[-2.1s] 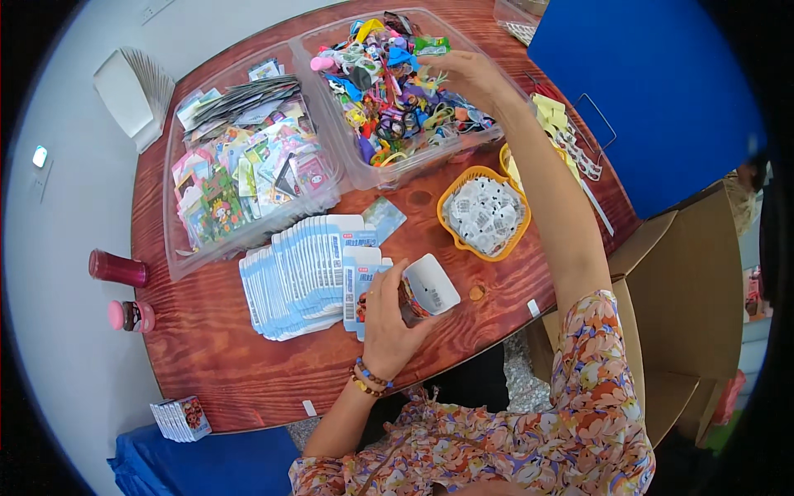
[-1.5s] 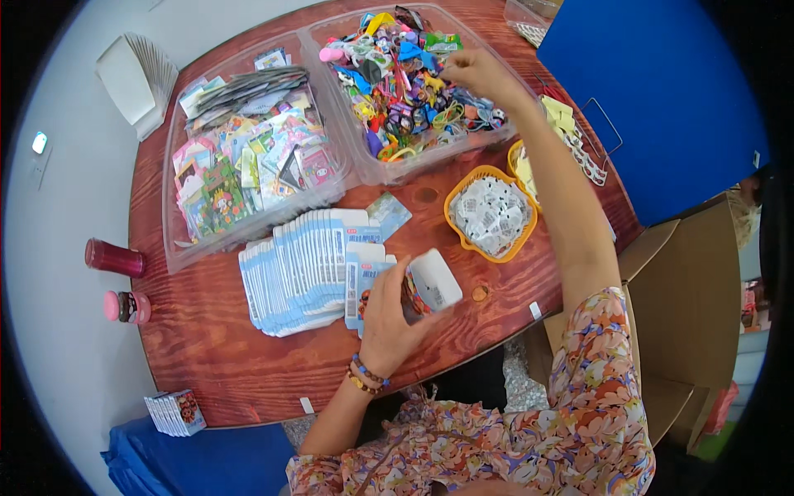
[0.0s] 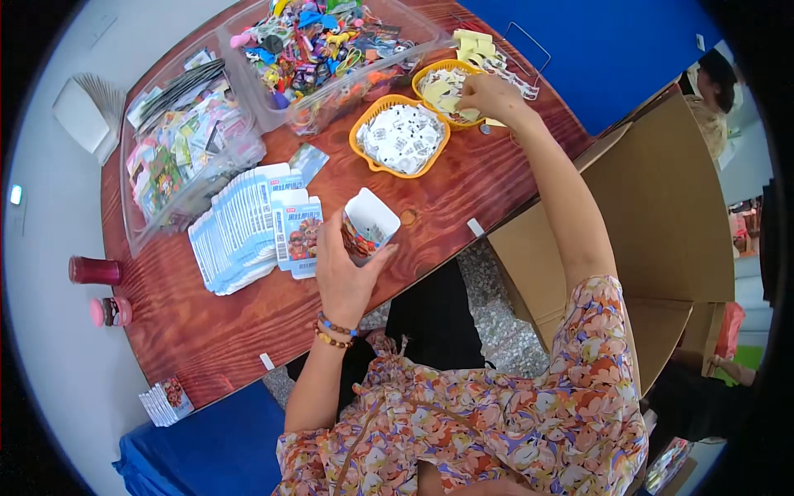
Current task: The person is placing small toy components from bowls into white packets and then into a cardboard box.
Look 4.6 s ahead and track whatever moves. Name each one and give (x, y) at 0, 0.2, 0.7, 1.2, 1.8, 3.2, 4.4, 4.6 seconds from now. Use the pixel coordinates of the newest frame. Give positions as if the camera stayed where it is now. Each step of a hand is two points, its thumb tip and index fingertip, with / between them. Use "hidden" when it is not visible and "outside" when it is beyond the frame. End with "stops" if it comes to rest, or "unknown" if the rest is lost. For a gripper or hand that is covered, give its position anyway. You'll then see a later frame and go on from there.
blue cartoon-printed packet box: (367, 228) (374, 229) (372, 228) (360, 229) (354, 230) (380, 273) stops
small yellow paper piece: hidden hidden (457, 83) (370, 207) (366, 222) hidden hidden hidden
left hand: (391, 246)/(344, 210) (395, 251)/(350, 212) (395, 249)/(349, 208) (386, 240)/(337, 203) (388, 235)/(330, 211) (377, 275)/(352, 253) (379, 277)/(364, 248) (376, 275)/(367, 249)
right hand: (455, 101)/(465, 93) (452, 108)/(465, 96) (452, 97)/(463, 88) (377, 209)/(385, 200) (387, 238)/(384, 216) (393, 245)/(381, 239) (404, 259)/(384, 242) (401, 252)/(384, 237)

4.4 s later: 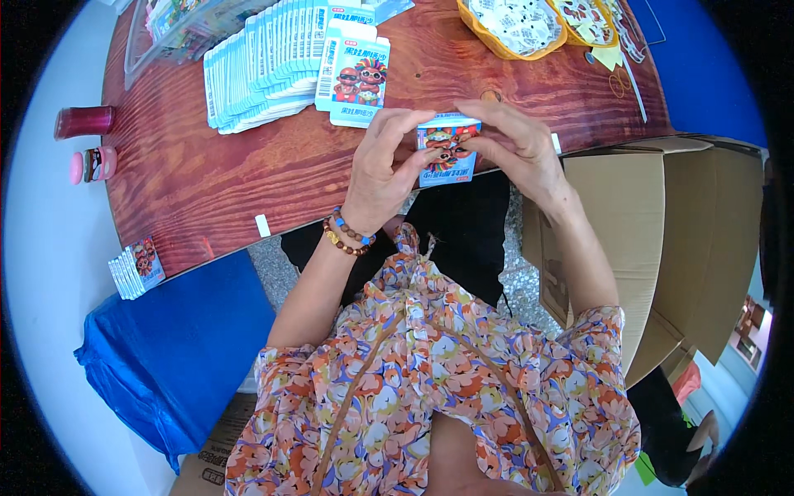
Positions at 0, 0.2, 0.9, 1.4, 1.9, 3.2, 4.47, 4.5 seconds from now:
blue cartoon-printed packet box: (447, 150) (445, 147) (148, 251) (155, 252) (151, 264) stops
blue cartoon-printed packet box: (359, 79) (359, 79) (359, 79) (359, 79) (357, 72) (395, 113) (417, 181) (417, 182)
left hand: (435, 155)/(432, 114) (432, 151)/(433, 116) (150, 252)/(138, 236) (155, 245)/(134, 234) (299, 138)/(292, 123) (407, 127)/(369, 91) (406, 176)/(386, 126) (407, 177)/(386, 126)
right hand: (472, 144)/(457, 116) (472, 135)/(460, 110) (365, 161)/(347, 160) (382, 108)/(371, 83) (381, 117)/(370, 77) (429, 103)/(431, 69) (437, 123)/(422, 123) (437, 125)/(422, 125)

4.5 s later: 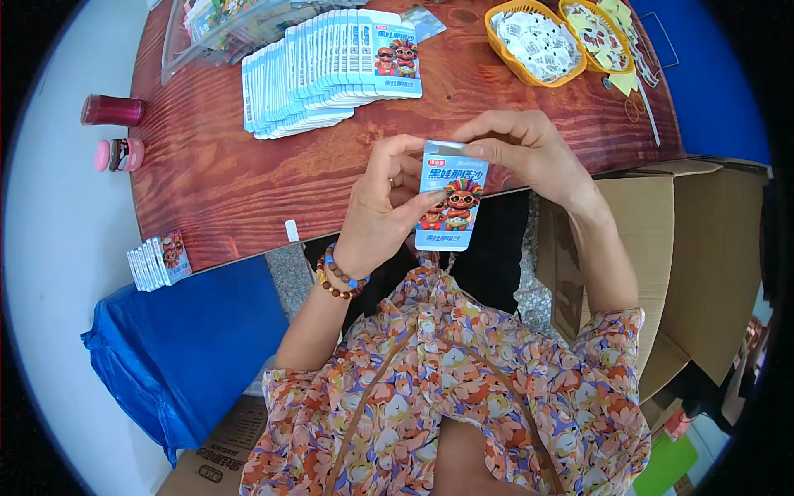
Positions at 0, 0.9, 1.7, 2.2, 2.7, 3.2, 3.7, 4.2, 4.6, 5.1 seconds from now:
blue cartoon-printed packet box: (450, 198) (457, 192) (368, 140) (315, 132) (326, 135) (365, 112) (444, 127) (459, 133) (467, 108) (490, 135)
pink card in clear sleeve: hidden hidden hidden outside outside outside (487, 87) (472, 111) (459, 107) (468, 134)
left hand: (439, 193)/(423, 144) (447, 187)/(440, 136) (423, 171)/(359, 110) (386, 174)/(321, 116) (391, 173)/(330, 116) (406, 149)/(354, 102) (450, 150)/(412, 85) (457, 152)/(425, 82) (458, 145)/(425, 76) (473, 173)/(443, 103)
right hand: (471, 146)/(457, 145) (486, 168)/(470, 134) (415, 120)/(403, 121) outside outside outside (516, 66)/(520, 65) (484, 96)/(492, 90) (505, 98)/(499, 80) (530, 48)/(534, 42)

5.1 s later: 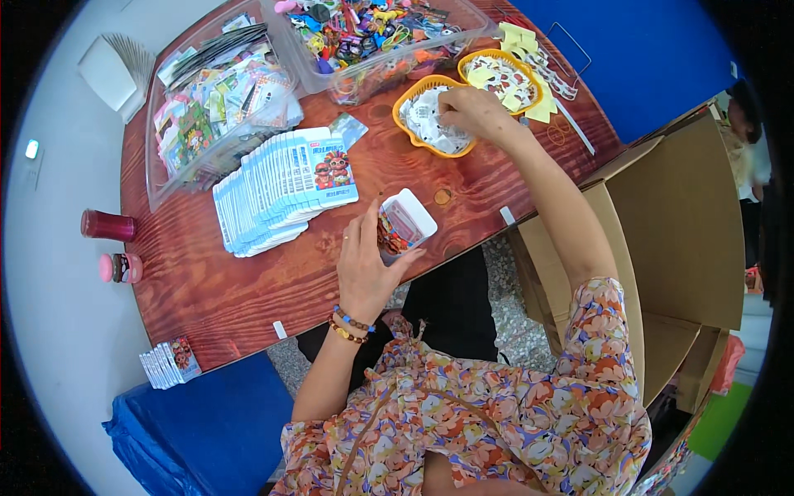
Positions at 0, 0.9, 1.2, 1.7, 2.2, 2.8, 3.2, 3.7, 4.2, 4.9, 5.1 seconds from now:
blue cartoon-printed packet box: (403, 226) (372, 210) (371, 211) (359, 190) (382, 216) (382, 219) (379, 216) (400, 212) (421, 226) (457, 240) (475, 248)
pink card in clear sleeve: (402, 221) (372, 209) (371, 209) (361, 186) hidden hidden hidden (403, 205) hidden hidden hidden
black plastic ring toy: hidden hidden hidden (343, 84) (379, 202) (387, 211) (385, 208) (402, 145) (412, 170) (525, 325) hidden
pale yellow stringy toy: hidden hidden hidden hidden hidden (434, 221) (435, 227) (450, 204) (428, 224) hidden hidden
left hand: (415, 252)/(373, 201) (387, 236)/(341, 184) (389, 238)/(341, 185) (376, 221)/(325, 174) (402, 234)/(352, 182) (402, 239)/(353, 186) (400, 235)/(353, 184) (419, 238)/(370, 188) (440, 253)/(398, 198) (459, 268)/(455, 215) (470, 273)/(470, 218)
right hand: (444, 119)/(447, 112) (382, 22)/(390, 21) (351, 39)/(355, 34) (352, 85)/(353, 83) (395, 189)/(383, 182) (391, 199)/(391, 192) (399, 206)/(395, 200) (412, 154)/(408, 145) (427, 180)/(433, 163) (528, 330)/(523, 331) (527, 402)/(522, 404)

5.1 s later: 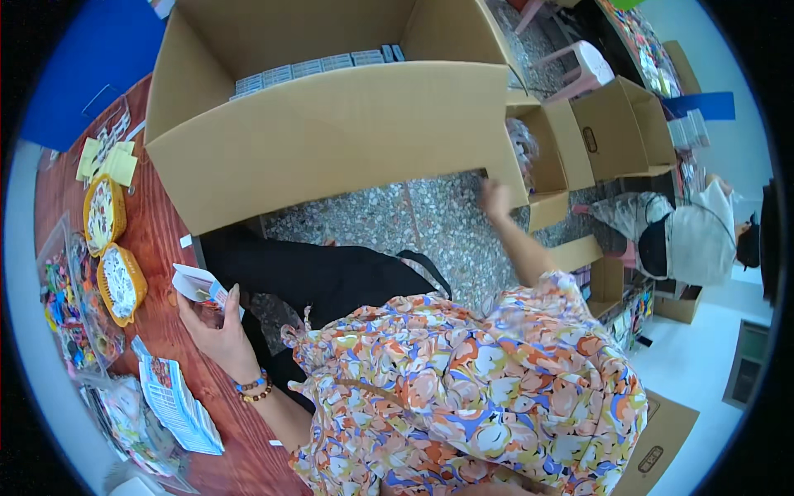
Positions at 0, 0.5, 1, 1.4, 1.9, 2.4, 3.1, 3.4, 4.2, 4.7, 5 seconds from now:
blue cartoon-printed packet box: (202, 289) (183, 302) (161, 370) (159, 384) (146, 370) (151, 375) (175, 353) (178, 355) (182, 362) stops
pink card in clear sleeve: hidden hidden (168, 358) (164, 373) (150, 361) (153, 362) (173, 342) (178, 344) hidden hidden hidden
pale yellow stringy toy: hidden hidden (176, 367) (173, 382) (157, 370) hidden hidden hidden hidden hidden hidden
small gray-blue toy: hidden hidden hidden hidden (61, 317) (111, 360) hidden hidden hidden hidden hidden
left hand: (225, 297)/(176, 293) (220, 298)/(167, 295) (191, 350)/(151, 374) (184, 364)/(152, 388) (171, 354)/(139, 378) (173, 348)/(147, 384) (194, 351)/(178, 360) (200, 356)/(177, 365) (201, 356)/(184, 366) (198, 353)/(177, 367) (194, 355)/(166, 365)
right hand: (466, 181)/(467, 185) (318, 248)/(316, 243) (147, 345)/(131, 338) (69, 272)/(67, 262) (61, 315)/(62, 310) (123, 377)/(116, 371) (178, 327)/(159, 330) (185, 326)/(171, 332) (175, 341)/(168, 351) (175, 335)/(168, 348) (178, 333)/(168, 351)

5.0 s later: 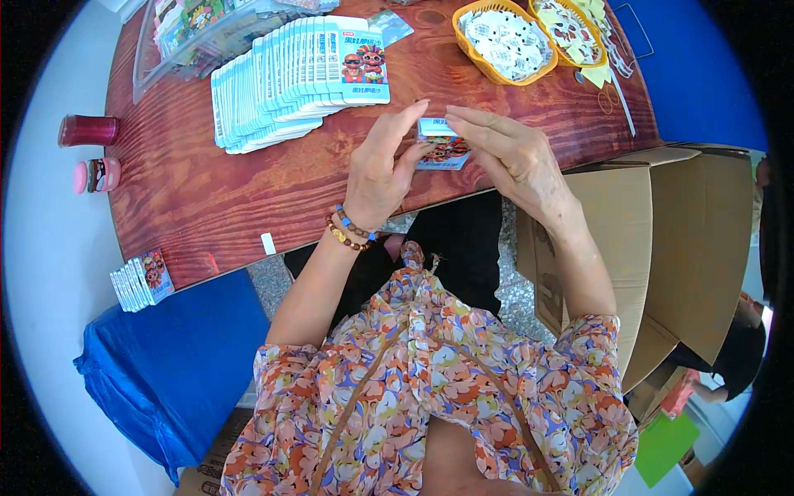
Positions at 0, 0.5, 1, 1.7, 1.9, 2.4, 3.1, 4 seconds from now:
blue cartoon-printed packet box: (442, 145) (444, 143) (440, 148) (157, 263) (150, 274) (161, 274) stops
blue cartoon-printed packet box: (362, 66) (362, 66) (362, 66) (362, 66) (362, 66) (365, 47) (423, 129) (429, 167)
left hand: (426, 148)/(424, 104) (425, 143)/(437, 111) (428, 151)/(434, 128) (163, 256)/(141, 243) (165, 257)/(132, 250) (343, 130)/(326, 98) (424, 165)/(390, 95) (414, 172)/(404, 120)
right hand: (474, 147)/(453, 122) (466, 145)/(458, 115) (461, 136)/(450, 124) (392, 155)/(377, 150) (373, 115)/(361, 87) (393, 101)/(382, 77) (439, 107)/(433, 108) (453, 151)/(450, 130)

